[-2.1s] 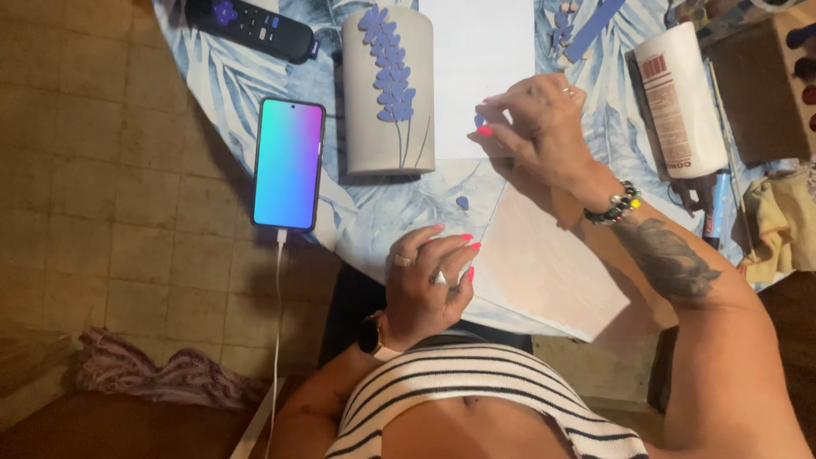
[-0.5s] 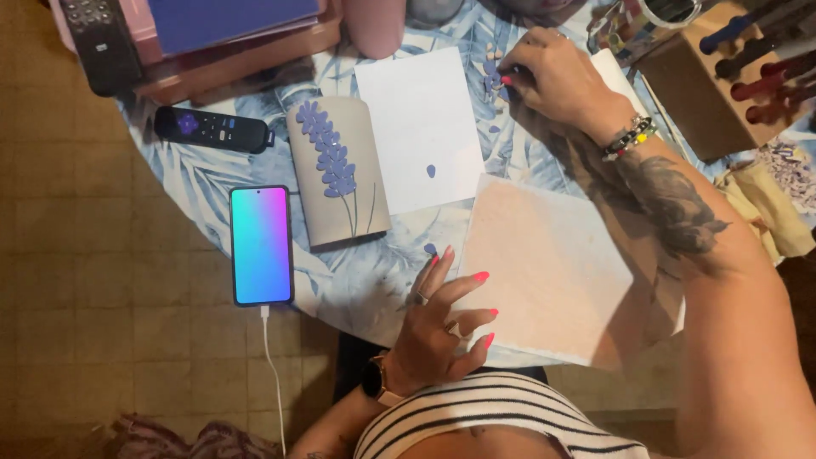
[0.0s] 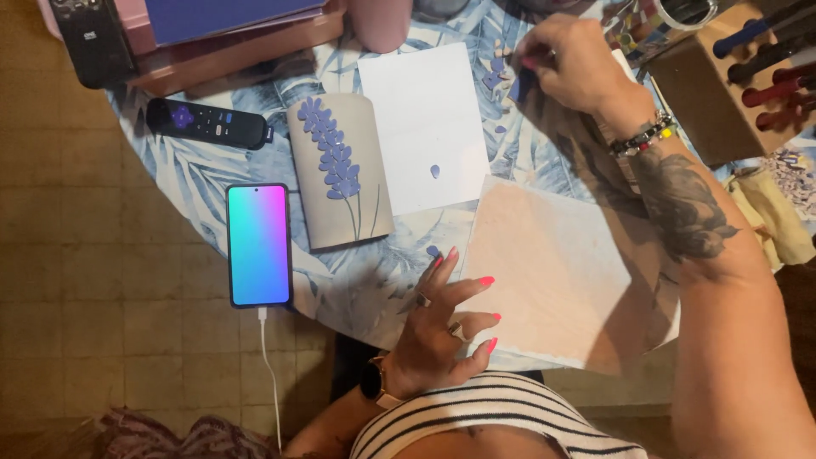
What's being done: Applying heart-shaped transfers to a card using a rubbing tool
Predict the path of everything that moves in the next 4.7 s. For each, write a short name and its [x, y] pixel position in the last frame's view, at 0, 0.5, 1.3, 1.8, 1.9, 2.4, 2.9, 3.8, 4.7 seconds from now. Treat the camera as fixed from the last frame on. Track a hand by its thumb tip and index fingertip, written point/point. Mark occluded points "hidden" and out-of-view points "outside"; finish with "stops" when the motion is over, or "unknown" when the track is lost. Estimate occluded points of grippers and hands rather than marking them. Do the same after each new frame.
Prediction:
small purple petal piece: hidden hidden hidden [514, 87] [528, 79] [527, 98] [526, 118] [501, 138] [505, 132]
right hand: [534, 59]/[520, 56] [524, 48]/[518, 50] [533, 108]/[538, 99] [529, 102]/[522, 69] [539, 93]/[533, 65] [548, 109]/[544, 70] [534, 119]/[531, 121] [505, 145]/[511, 136] [551, 130]/[533, 123]

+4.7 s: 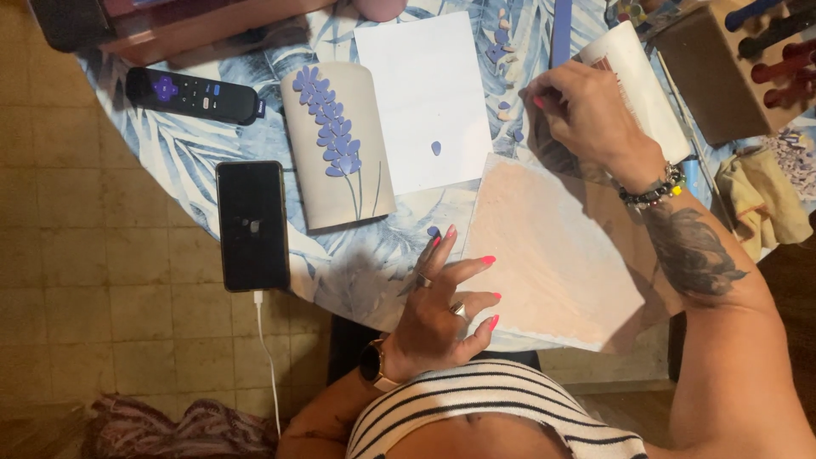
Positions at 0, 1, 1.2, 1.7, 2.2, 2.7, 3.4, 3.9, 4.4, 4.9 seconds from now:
left hand: [490, 310]/[494, 303] [490, 312]/[492, 300] [489, 311]/[493, 301] [490, 311]/[493, 301] [490, 311]/[493, 300] [491, 312]/[494, 300] [489, 310]/[489, 301] [489, 311]/[493, 302] [486, 312]/[492, 303] [506, 342]/[511, 321]
right hand: [551, 103]/[532, 96] [523, 70]/[514, 54] [512, 94]/[510, 86] [512, 110]/[511, 106] [517, 54]/[516, 42] [528, 55]/[538, 53] [526, 77]/[511, 84] [515, 62]/[513, 59] [504, 54]/[507, 51] [528, 148]/[529, 153]

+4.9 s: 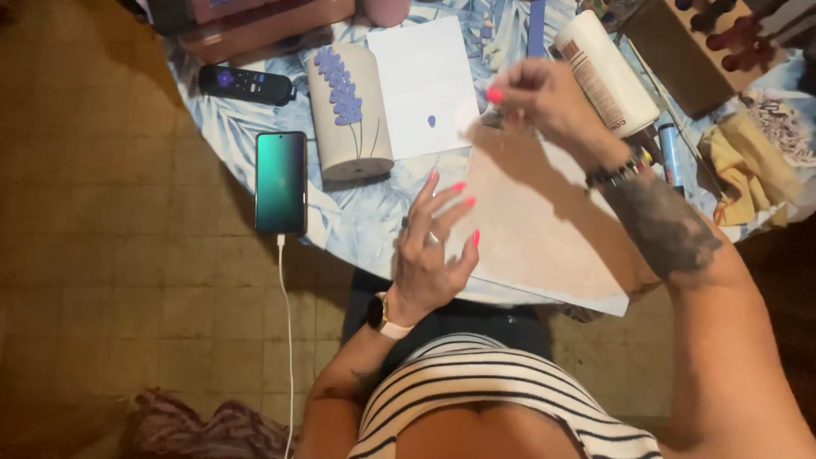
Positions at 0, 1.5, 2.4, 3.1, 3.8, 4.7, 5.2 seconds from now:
left hand: [470, 230]/[468, 202] [539, 327]/[531, 275] [533, 330]/[531, 272] [527, 331]/[532, 273] [526, 331]/[533, 273] [507, 273]/[524, 245] [510, 270]/[519, 247]
right hand: [494, 91]/[495, 94] [551, 258]/[564, 254] [498, 188]/[505, 186] [491, 185]/[500, 187] [506, 207]/[516, 207] [517, 253]/[520, 271] [521, 253]/[516, 266]

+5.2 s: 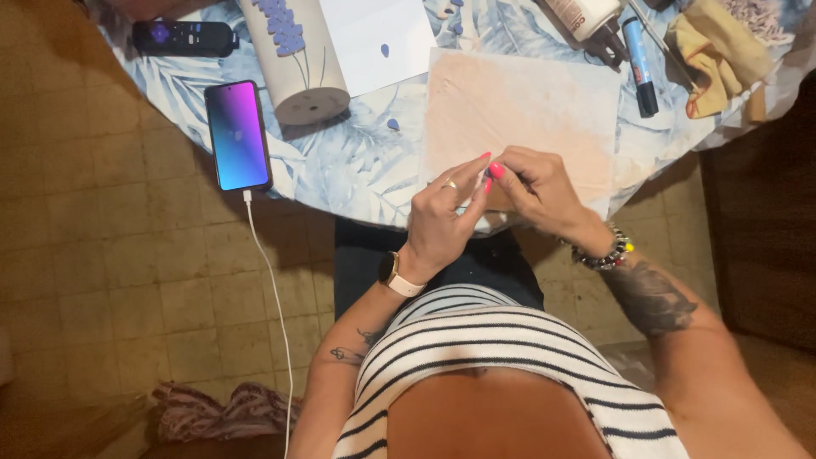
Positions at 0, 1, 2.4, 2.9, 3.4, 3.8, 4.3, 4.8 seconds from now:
small purple petal piece: [487, 173] hidden hidden hidden hidden hidden [467, 158] [468, 167]
left hand: [484, 182]/[489, 154] [500, 214]/[485, 173] [492, 202]/[480, 167] [492, 210]/[477, 166] [492, 215]/[477, 163] [497, 202]/[476, 160] [459, 172]/[466, 145] [467, 174]/[471, 155]
right hand: [493, 164]/[492, 183] [544, 178]/[549, 172] [530, 174]/[533, 170] [502, 173]/[515, 175] [438, 100]/[456, 102] [568, 148]/[568, 130] [473, 153]/[469, 175] [469, 157]/[473, 178]

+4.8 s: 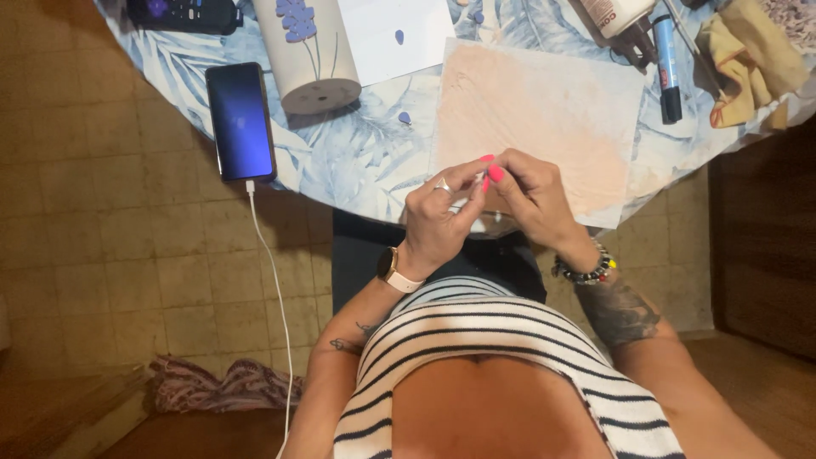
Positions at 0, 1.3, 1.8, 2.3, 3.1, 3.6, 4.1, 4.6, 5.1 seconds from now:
small purple petal piece: [486, 173] hidden hidden hidden [493, 148] hidden hidden hidden hidden
left hand: [484, 182]/[490, 162] [503, 226]/[487, 175] [500, 230]/[486, 176] [504, 209]/[493, 158] [488, 162]/[491, 142] [503, 204]/[495, 171] [507, 212]/[492, 170] [508, 223]/[491, 171] [505, 224]/[488, 169]
right hand: [488, 163]/[489, 184] [478, 119]/[487, 123] [470, 117]/[483, 116] [556, 125]/[564, 122] [497, 139]/[499, 161] [553, 177]/[548, 169] [568, 182]/[571, 181] [500, 135]/[508, 130] [449, 95]/[465, 84]

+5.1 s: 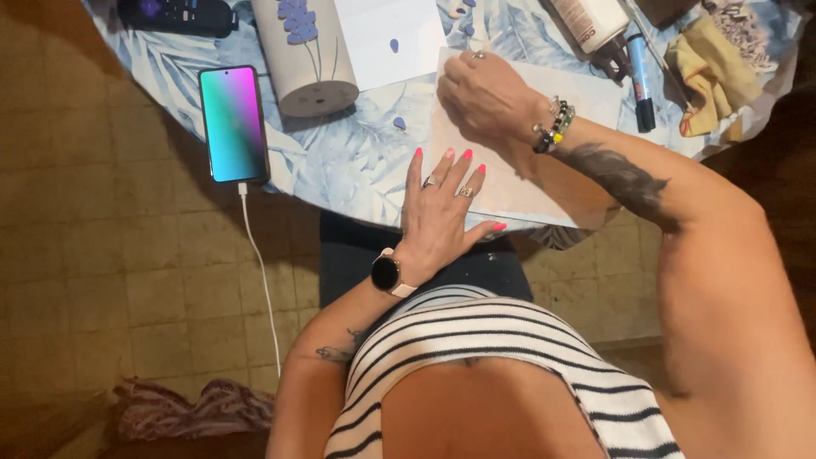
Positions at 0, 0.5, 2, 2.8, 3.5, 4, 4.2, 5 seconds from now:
small purple petal piece: hidden hidden hidden hidden [550, 163] [525, 164] [518, 167] hidden
left hand: [497, 223]/[480, 170] [509, 233]/[484, 167] [434, 154]/[415, 165] [544, 156]/[539, 156] [550, 167]/[558, 159] [524, 170]/[531, 155] [521, 172]/[528, 157] [495, 217]/[487, 173]
right hand: [441, 100]/[455, 90] [486, 122]/[491, 117] [604, 142]/[587, 169] [560, 161]/[545, 184] [561, 150]/[543, 180] [542, 155]/[514, 176] [522, 162]/[507, 179] [478, 114]/[487, 115]

